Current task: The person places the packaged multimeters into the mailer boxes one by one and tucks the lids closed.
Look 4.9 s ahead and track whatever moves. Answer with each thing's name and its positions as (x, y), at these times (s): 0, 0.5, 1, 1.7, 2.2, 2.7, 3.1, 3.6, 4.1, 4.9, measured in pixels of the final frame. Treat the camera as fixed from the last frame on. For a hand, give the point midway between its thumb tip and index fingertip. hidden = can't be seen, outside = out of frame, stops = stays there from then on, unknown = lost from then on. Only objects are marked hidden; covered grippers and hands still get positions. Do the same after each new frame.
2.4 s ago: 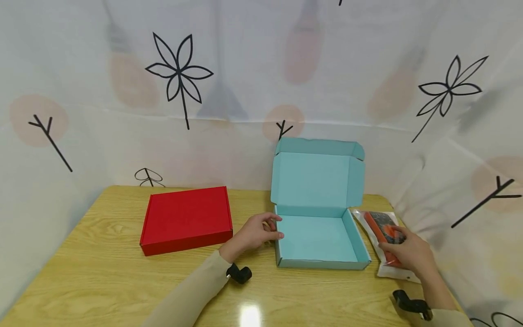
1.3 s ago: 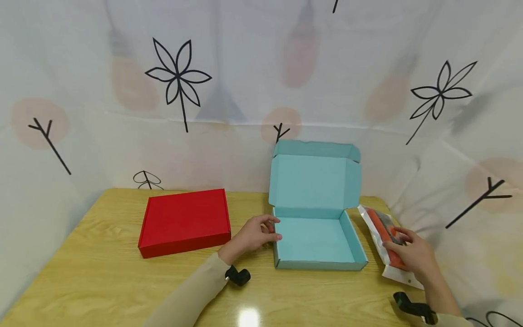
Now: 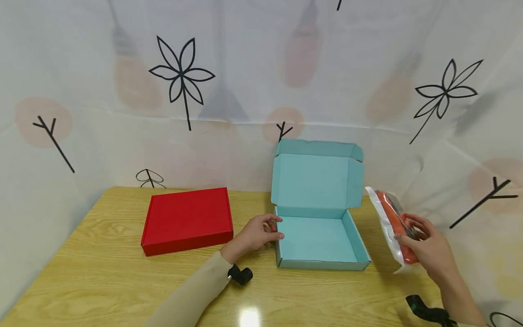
bagged orange multimeter: (395, 226) (378, 224) (356, 222) (335, 231) (322, 237) (318, 236) (314, 235) stops
left hand: (291, 231) (291, 230) (291, 230) (291, 230) (291, 230) (291, 230) (291, 230) (291, 230) (290, 230) (275, 206)
right hand: (406, 224) (391, 224) (369, 232) (345, 239) (333, 244) (328, 242) (321, 241) (323, 240) (323, 240) (353, 205)

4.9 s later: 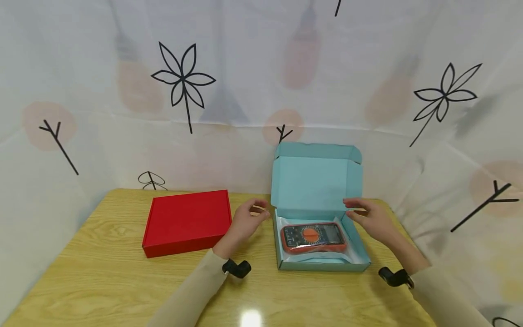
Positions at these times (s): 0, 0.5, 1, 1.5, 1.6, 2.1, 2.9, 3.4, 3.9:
left hand: (275, 208) (274, 197) (282, 198) (288, 202) (290, 202) (290, 204) (286, 211) (286, 214) (285, 217)
right hand: (353, 208) (383, 198) (373, 200) (368, 200) (367, 202) (365, 205) (368, 218) (368, 226) (369, 228)

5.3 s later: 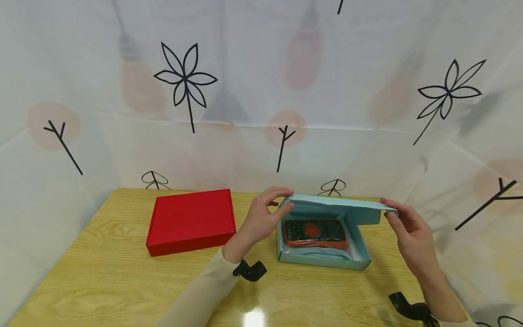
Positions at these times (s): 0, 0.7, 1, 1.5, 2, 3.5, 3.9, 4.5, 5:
left hand: (302, 200) (301, 221) (298, 227) (295, 237) (295, 244) (285, 240) (284, 245) (288, 247) (288, 249)
right hand: (396, 210) (394, 227) (386, 235) (376, 245) (370, 249) (362, 247) (359, 242) stops

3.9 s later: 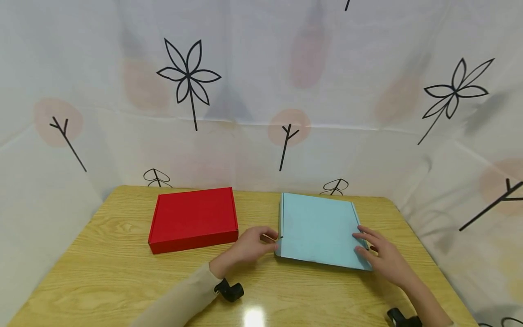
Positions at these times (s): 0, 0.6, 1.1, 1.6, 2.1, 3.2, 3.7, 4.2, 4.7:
left hand: (286, 244) (290, 246) (290, 248) (290, 242) (296, 237) stops
right hand: (362, 242) (360, 243) (361, 244) (370, 244) (374, 251) (375, 257) (374, 257) (368, 247) (361, 245)

